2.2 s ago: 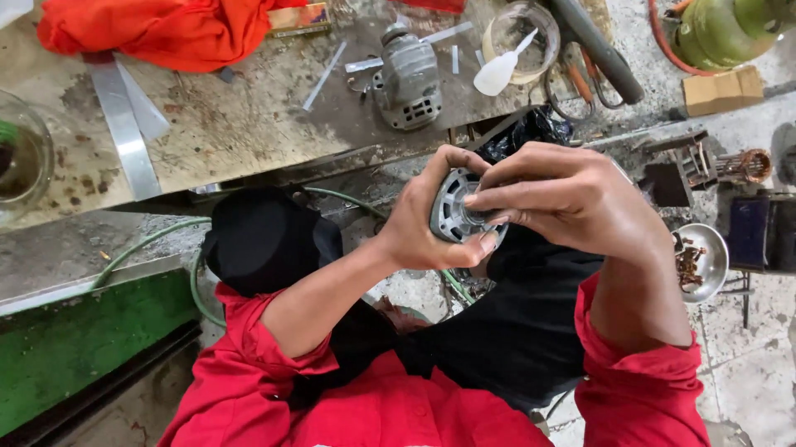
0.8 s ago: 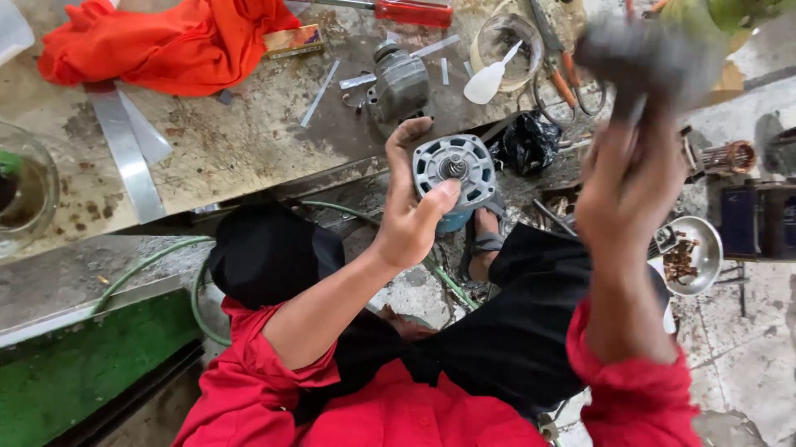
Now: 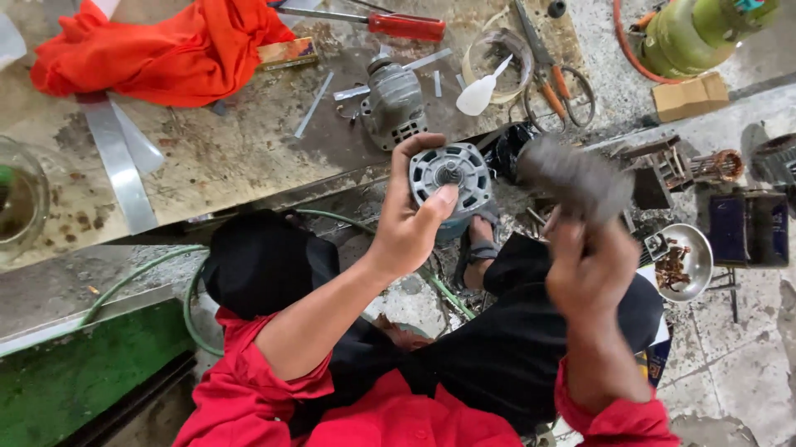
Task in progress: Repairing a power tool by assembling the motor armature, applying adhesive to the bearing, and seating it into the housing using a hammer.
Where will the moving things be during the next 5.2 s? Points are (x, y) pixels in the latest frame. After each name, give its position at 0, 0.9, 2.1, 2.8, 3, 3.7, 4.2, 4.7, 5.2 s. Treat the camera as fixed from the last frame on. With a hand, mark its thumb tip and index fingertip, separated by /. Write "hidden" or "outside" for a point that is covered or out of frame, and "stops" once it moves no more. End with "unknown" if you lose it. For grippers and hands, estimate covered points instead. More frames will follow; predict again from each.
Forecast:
blue motor housing: (454, 225) (461, 239) (466, 241) (470, 238) (470, 238) (475, 248) (460, 242) (457, 248) (460, 237)
motor armature with metal end plate: (450, 180) (466, 192) (499, 214) (500, 208) (501, 206) (486, 181) (467, 173) (469, 184) (490, 224)
hammer: (576, 186) (558, 47) (577, 94) stops
left hand: (446, 188)/(435, 137) (432, 194)/(463, 147) (517, 252)/(486, 157) (512, 258)/(481, 156) (518, 251)/(480, 157) (468, 196)/(479, 139) (449, 166)/(461, 147) (489, 207)/(480, 147) (518, 253)/(497, 187)
right hand: (568, 213)/(554, 223) (560, 75)/(572, 53) (483, 257)/(502, 165) (500, 256)/(493, 162) (502, 253)/(491, 161) (490, 242)/(502, 183) (478, 229)/(487, 177) (474, 245)/(490, 198) (518, 228)/(504, 221)

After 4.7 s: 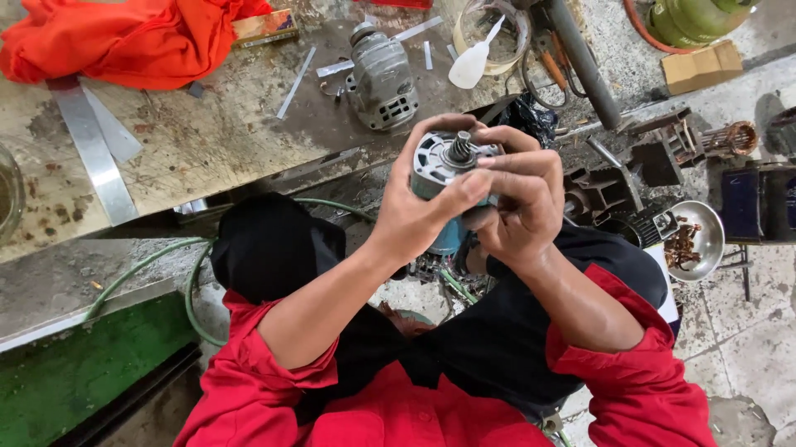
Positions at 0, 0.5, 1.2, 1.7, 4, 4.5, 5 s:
blue motor housing: (446, 226) (450, 215) (461, 220) (465, 228) (382, 206) (371, 205) (401, 215)
motor armature with metal end plate: (456, 156) (481, 199) (485, 213) (496, 222) (384, 141) (361, 130) (393, 141)
yellow-handled screwdriver: hidden hidden hidden hidden outside (552, 145) (531, 175)
left hand: (478, 181)/(469, 117) (512, 230)/(488, 159) (511, 249)/(498, 178) (515, 258)/(501, 184) (340, 162)/(427, 135) (313, 154)/(408, 106) (351, 167)/(435, 122)
right hand: (463, 222)/(480, 171) (511, 202)/(495, 195) (517, 209)/(508, 201) (515, 234)/(522, 213) unknown

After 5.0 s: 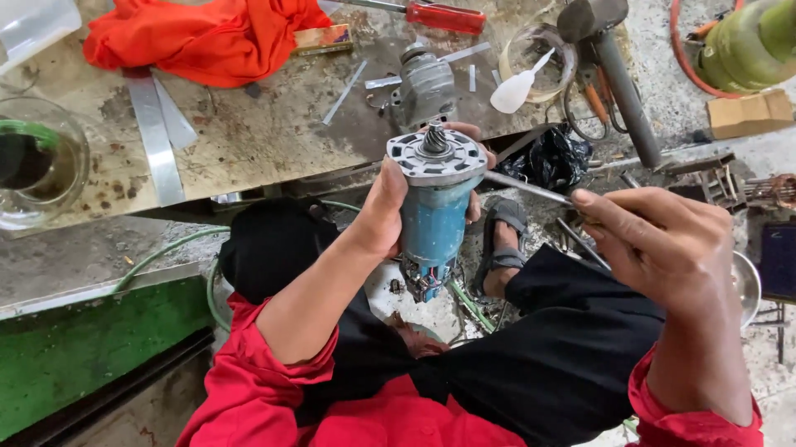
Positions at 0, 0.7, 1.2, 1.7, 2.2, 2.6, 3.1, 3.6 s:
blue motor housing: (434, 223) (434, 219) (437, 213) (433, 233) (452, 258) (472, 260) (475, 252) (466, 353)
motor armature with metal end plate: (435, 153) (439, 153) (435, 144) (466, 187) (501, 258) (535, 253) (638, 220) (661, 137)
yellow-handled screwdriver: (566, 200) (572, 205) (696, 140) (524, 60) (524, 60) (524, 60) (524, 60) hidden
left hand: (394, 172)/(476, 140) (408, 160)/(472, 144) (398, 165)/(470, 128) (454, 213)/(495, 165) (491, 287)/(510, 235) (497, 289)/(522, 239) (455, 298)/(524, 214) outside/(500, 278)
right hand: (593, 209)/(576, 200) (591, 209)/(571, 196) (657, 142)/(664, 116) unknown

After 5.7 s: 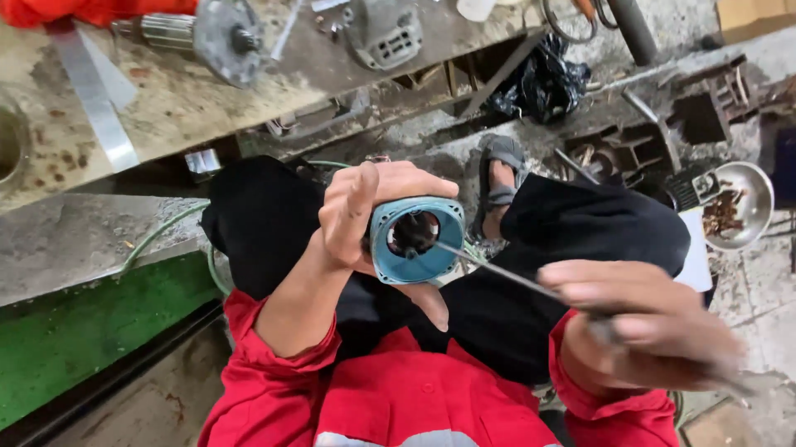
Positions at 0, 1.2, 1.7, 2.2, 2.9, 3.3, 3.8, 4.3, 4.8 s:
blue motor housing: (417, 238) (474, 250) (480, 251) (480, 245) (611, 298) (680, 303) (616, 268) (565, 255) (485, 263)
thin metal rod: (522, 281) (528, 302) (542, 299) (544, 301) (598, 370) (643, 374) (586, 267) hidden hidden
left hand: (445, 336)/(365, 164) (485, 293)/(477, 188) (474, 250)/(483, 187) (495, 294)/(478, 177) (577, 307)/(644, 254) (627, 317)/(727, 261) (604, 321)/(654, 219) (575, 295)/(590, 214) (506, 293)/(524, 213)
right hand: (653, 347)/(627, 316) (499, 279)/(487, 261) (512, 282)/(496, 264) (533, 313)/(524, 279) (571, 367)/(573, 335) (607, 343)/(600, 319) (599, 294)/(586, 270) (554, 282)/(545, 271) (485, 263)/(475, 248)

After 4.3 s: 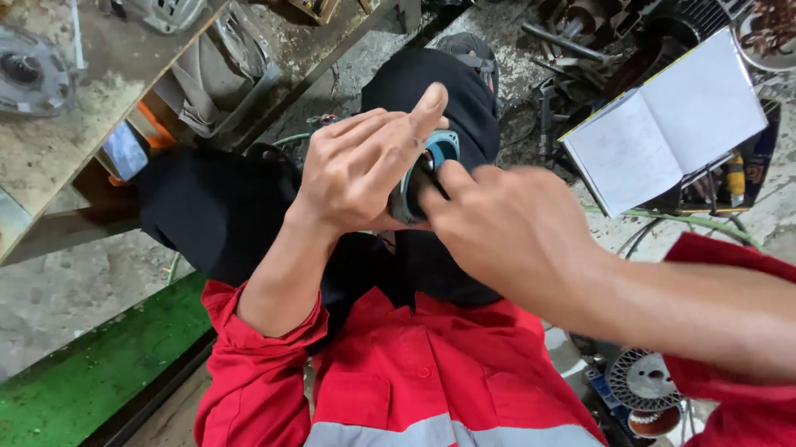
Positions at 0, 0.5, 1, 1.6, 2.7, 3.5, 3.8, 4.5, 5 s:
blue motor housing: (420, 174) (367, 209) (381, 192) (323, 198) (294, 230) (321, 220) (323, 218) (322, 210) (300, 193)
thin metal rod: hidden hidden hidden (373, 199) (364, 127) (342, 226) (333, 228) (348, 225) (340, 212)
left hand: (445, 216)/(436, 111) (381, 236)/(375, 138) (408, 201)/(394, 118) (369, 234)/(263, 124) (317, 287)/(145, 156) (348, 267)/(220, 163) (330, 237)/(239, 160) (370, 260)/(226, 147) (364, 254)/(157, 126)
right hand: (457, 201)/(443, 193) (397, 200)/(386, 187) (417, 190)/(406, 181) (449, 223)/(405, 192) (434, 187)/(418, 172) (358, 221)/(355, 214) (306, 246)/(355, 226) (391, 225)/(355, 212) (425, 231)/(396, 226)

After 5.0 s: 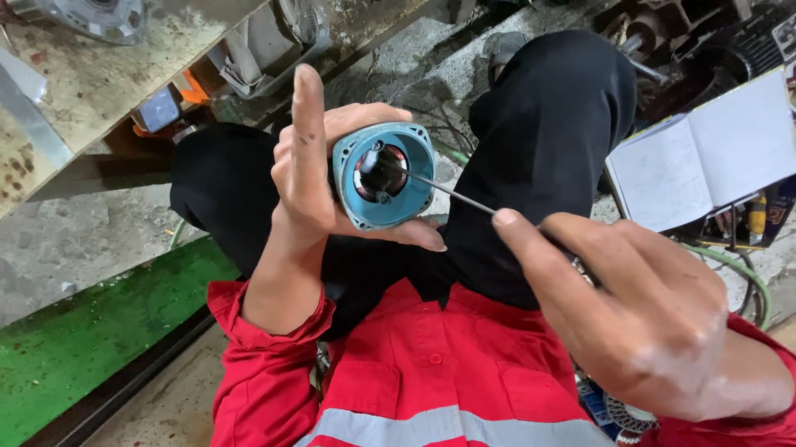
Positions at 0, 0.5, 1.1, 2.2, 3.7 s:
blue motor housing: (383, 175) (362, 146) outside outside outside
thin metal rod: (466, 200) (465, 168) (348, 10) outside outside
small white bearing sleeve ring: hidden (379, 119) outside outside (337, 13)
left hand: (445, 246)/(302, 80) (422, 224)/(253, 66) outside outside (322, 37)/outside
right hand: (536, 232)/(504, 222) (557, 186)/(561, 199) (496, 87)/(530, 58) (430, 10)/outside (358, 35)/outside

